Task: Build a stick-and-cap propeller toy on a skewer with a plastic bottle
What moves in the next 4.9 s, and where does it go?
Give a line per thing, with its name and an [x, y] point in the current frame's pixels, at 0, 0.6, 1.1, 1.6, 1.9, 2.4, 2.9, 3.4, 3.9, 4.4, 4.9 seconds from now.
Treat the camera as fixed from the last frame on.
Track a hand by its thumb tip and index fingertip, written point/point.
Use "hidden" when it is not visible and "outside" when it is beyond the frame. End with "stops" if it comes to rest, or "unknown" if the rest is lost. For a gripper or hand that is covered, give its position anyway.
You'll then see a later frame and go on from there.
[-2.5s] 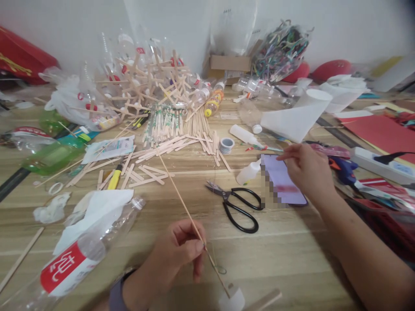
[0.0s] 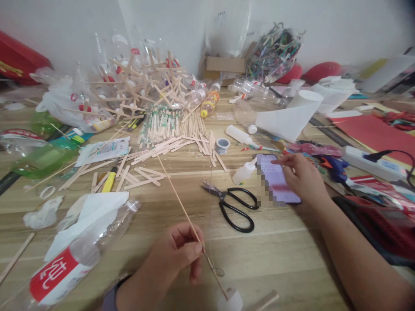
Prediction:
right hand: [285, 167]/[282, 163] [284, 167]/[280, 164] [284, 167]/[280, 163] [287, 166]/[285, 163] [289, 165]/[286, 162] [289, 165]/[287, 162] [290, 165]/[287, 162] [289, 166]/[285, 163] [292, 170]/[286, 170] [293, 177]/[288, 181] [293, 169]/[284, 168]

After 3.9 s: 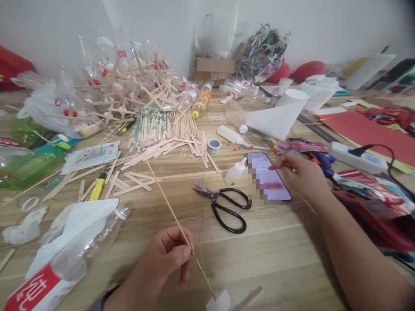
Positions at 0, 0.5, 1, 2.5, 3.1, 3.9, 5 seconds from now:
wooden skewer propeller with white cap: [191, 250] [191, 250] [192, 251] [198, 258] [199, 257] [199, 255] [199, 246]
left hand: [195, 248]/[186, 254] [196, 247]/[186, 255] [196, 248]/[186, 255] [200, 253]/[193, 260] [199, 253]/[194, 260] [198, 250]/[194, 259] [192, 245]/[194, 251]
right hand: [281, 168]/[276, 168] [282, 175]/[277, 180] [282, 167]/[274, 167] [190, 269]/[203, 296] [192, 268]/[203, 297] [193, 263]/[206, 291] [194, 254]/[208, 280]

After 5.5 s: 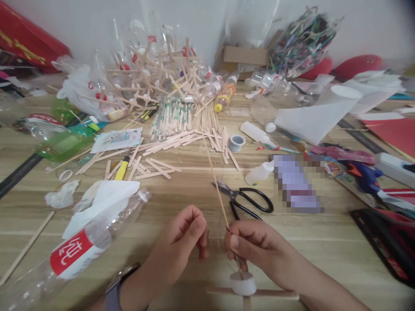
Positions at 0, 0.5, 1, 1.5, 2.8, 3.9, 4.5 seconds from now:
wooden skewer propeller with white cap: [230, 233] [219, 240] [232, 275] [245, 247] [206, 227] [230, 229] [207, 227]
left hand: [208, 213]/[202, 237] [200, 251]/[189, 274] [187, 243]/[200, 248] [197, 253]/[219, 254] [217, 219]/[209, 218] [243, 234]/[237, 223] [222, 217]/[213, 196]
right hand: [225, 235]/[233, 258] [212, 244]/[229, 260] [249, 211]/[233, 225] [241, 224]/[223, 207] [243, 205]/[235, 191] [244, 219]/[216, 213] [244, 229]/[220, 219]

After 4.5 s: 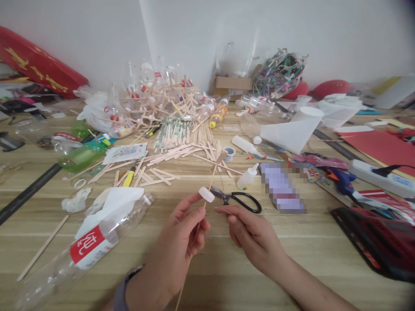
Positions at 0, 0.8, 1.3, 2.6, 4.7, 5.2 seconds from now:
wooden skewer propeller with white cap: [200, 218] [198, 217] [212, 215] [187, 212] [221, 151] [245, 141]
clear plastic bottle with red label: [93, 244] [93, 244] [93, 244] [93, 244] [128, 249] [125, 251]
left hand: [210, 206]/[206, 195] [209, 206]/[200, 189] [221, 216]/[210, 195] [171, 220]/[168, 232] [134, 212]/[172, 214] [138, 216]/[171, 204]
right hand: [229, 218]/[212, 214] [222, 218]/[212, 216] [226, 198]/[214, 203] [195, 190]/[209, 203] [226, 140]/[242, 151] [246, 136]/[267, 145]

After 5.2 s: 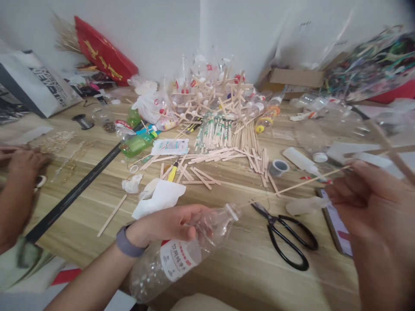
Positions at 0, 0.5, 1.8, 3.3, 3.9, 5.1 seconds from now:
wooden skewer propeller with white cap: [334, 173] [359, 172] [207, 199] stops
clear plastic bottle with red label: [182, 253] [162, 207] [163, 200] stops
black scissors: [283, 231] [283, 231] [283, 231] [283, 231] [283, 231] [323, 269]
thin tan string: [246, 204] [228, 201] [237, 214] [228, 210] hidden [248, 230]
left hand: [206, 234]/[223, 219] [185, 196]/[188, 174] [216, 185]/[219, 190] [212, 210]/[209, 212] [254, 217]/[252, 216] [250, 227]/[245, 239]
right hand: [334, 165]/[372, 187] [353, 164]/[411, 200] [246, 218]/[242, 227] [264, 208]/[257, 208] [250, 240]/[239, 237] [307, 269]/[293, 241]

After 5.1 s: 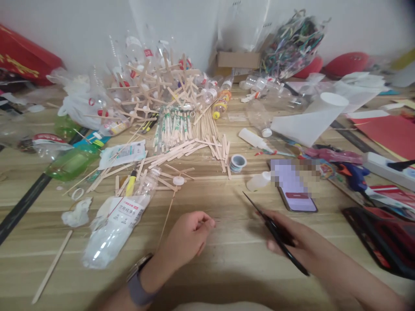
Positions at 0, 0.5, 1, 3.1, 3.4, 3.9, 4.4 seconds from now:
wooden skewer propeller with white cap: [171, 204] [171, 204] [171, 204] [210, 191] stops
black scissors: [278, 233] [268, 246] [260, 230] [255, 224] stops
thin tan string: [217, 221] [199, 224] [198, 224] [200, 214] [204, 211] stops
left hand: [216, 219]/[215, 231] [222, 231]/[228, 239] [227, 255]/[231, 244] [190, 233]/[207, 227] [188, 211]/[197, 203] [194, 213]/[204, 209] [188, 207]/[196, 198]
right hand: [267, 237]/[255, 216] [258, 237]/[241, 241] [250, 234]/[245, 242] [211, 176]/[206, 181] [206, 152]/[207, 157] [197, 132]/[200, 129] unknown

